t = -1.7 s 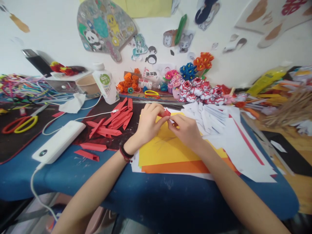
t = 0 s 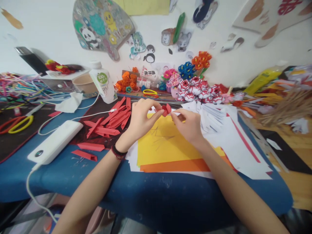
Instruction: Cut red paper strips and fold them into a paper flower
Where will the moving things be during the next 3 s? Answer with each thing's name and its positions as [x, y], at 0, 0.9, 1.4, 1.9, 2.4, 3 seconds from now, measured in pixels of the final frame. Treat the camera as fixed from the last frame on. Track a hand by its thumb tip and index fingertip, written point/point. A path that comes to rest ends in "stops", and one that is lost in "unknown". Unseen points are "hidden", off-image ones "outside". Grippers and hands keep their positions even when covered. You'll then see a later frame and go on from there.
red folded paper flower: [166, 110] [166, 115] [167, 118] [166, 122] [166, 117] [165, 109]
left hand: [164, 111]/[160, 111] [169, 119]/[167, 115] [167, 118]/[167, 118] [166, 121]/[165, 119] [166, 119]/[164, 121] [166, 117]/[168, 112]

